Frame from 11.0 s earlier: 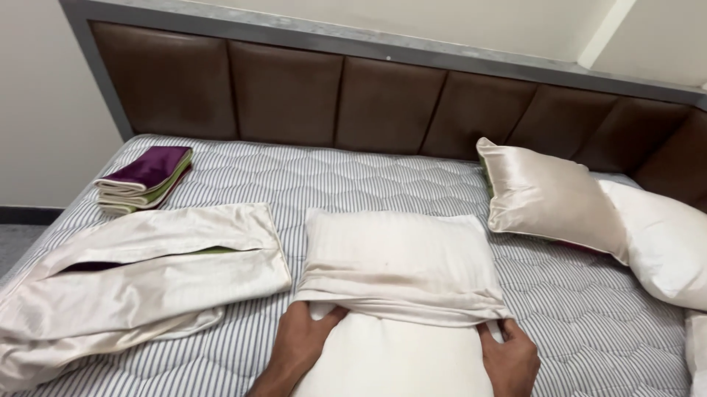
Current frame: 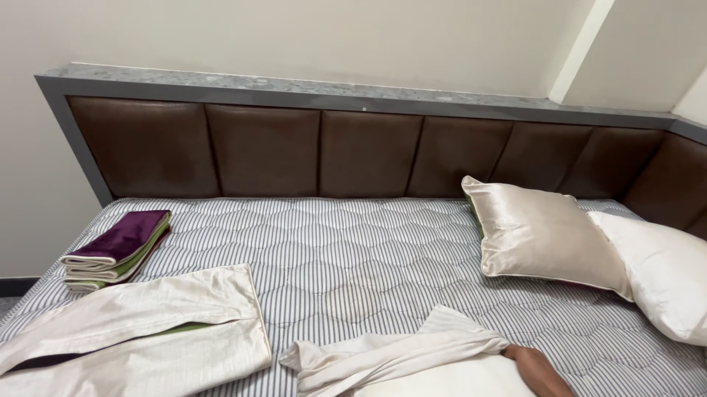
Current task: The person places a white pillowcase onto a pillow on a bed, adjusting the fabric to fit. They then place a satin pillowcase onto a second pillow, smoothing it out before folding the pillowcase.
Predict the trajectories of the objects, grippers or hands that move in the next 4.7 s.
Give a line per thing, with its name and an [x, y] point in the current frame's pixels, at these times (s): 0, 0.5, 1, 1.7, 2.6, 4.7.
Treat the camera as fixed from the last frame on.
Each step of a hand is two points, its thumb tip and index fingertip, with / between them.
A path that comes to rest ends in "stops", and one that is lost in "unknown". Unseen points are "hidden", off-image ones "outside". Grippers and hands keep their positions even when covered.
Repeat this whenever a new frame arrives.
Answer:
white cloth pillowcase: [398, 348] [397, 342] [406, 329] [400, 303] [386, 320] [382, 319]
right hand: [511, 352]/[505, 361] [506, 351]/[501, 347] [507, 326]/[502, 322] [501, 283]/[502, 273] [509, 296]/[536, 285] [417, 345]/[411, 320]

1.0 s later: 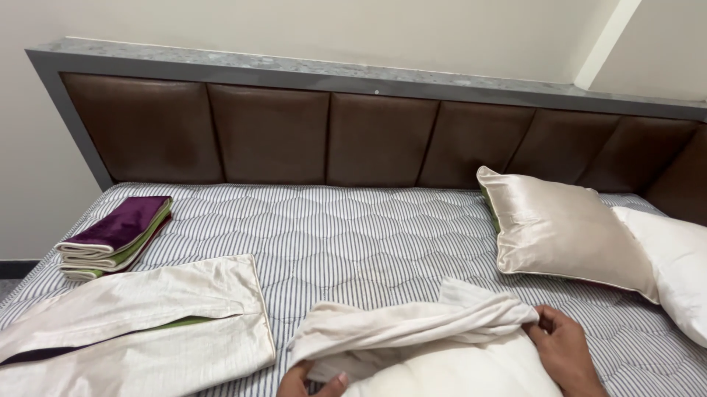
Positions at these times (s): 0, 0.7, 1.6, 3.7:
white cloth pillowcase: [414, 323] [410, 299] [396, 319] [391, 314]
right hand: [523, 323]/[517, 319] [523, 280]/[524, 270] [532, 295]/[563, 285] [427, 342]/[421, 315]

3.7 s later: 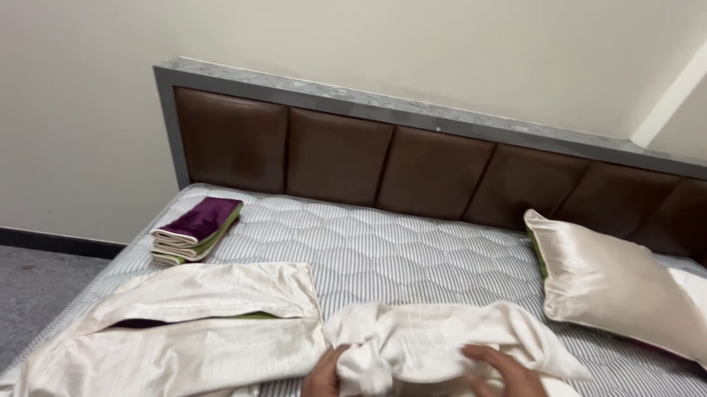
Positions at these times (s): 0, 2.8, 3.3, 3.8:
large white pillow: [556, 388] outside outside outside
right hand: [469, 378]/[464, 351] outside outside outside

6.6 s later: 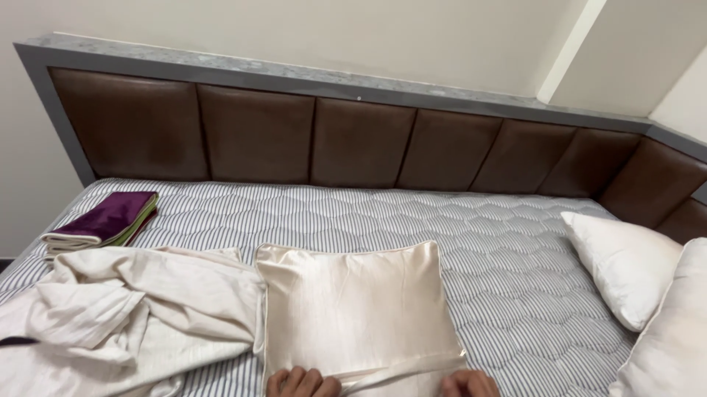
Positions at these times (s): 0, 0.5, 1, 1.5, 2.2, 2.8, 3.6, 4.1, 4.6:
cushion in cream satin cover: [356, 320] [363, 330] [371, 330] [367, 330] [369, 328] [373, 329] [375, 330] [381, 334] [376, 331]
left hand: [340, 386]/[326, 386] [329, 386]/[325, 387] [430, 393]/[407, 373] outside [475, 379]/[471, 366] [484, 371]/[477, 361] [355, 380]/[365, 365] [304, 376]/[307, 366] [309, 362]/[298, 363]
right hand: [453, 369]/[462, 375] [468, 376]/[466, 372] [474, 382]/[472, 372] [470, 388]/[466, 376] [469, 385]/[467, 369] [464, 379]/[468, 363] [458, 380]/[459, 365] [469, 366]/[471, 359] [381, 379]/[376, 343]

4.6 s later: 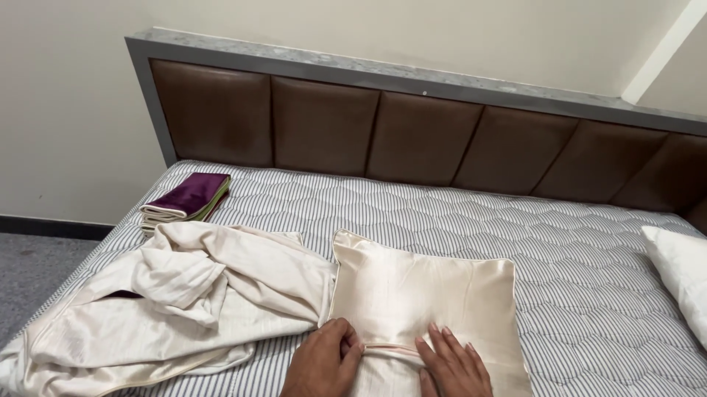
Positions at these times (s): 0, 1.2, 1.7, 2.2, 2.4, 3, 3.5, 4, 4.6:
cushion in cream satin cover: [425, 325] [427, 324] [424, 324] [428, 327] [434, 307] [432, 295] [434, 290] [421, 291] [400, 307]
left hand: [360, 346]/[349, 345] [326, 334]/[314, 337] [344, 357]/[343, 349] [386, 392]/[378, 339] outside/[398, 322] [378, 369]/[388, 344] [404, 326]/[386, 333] [407, 362]/[391, 318] [338, 332]/[338, 317]
right hand: [426, 373]/[423, 337] [416, 389]/[416, 369] unknown

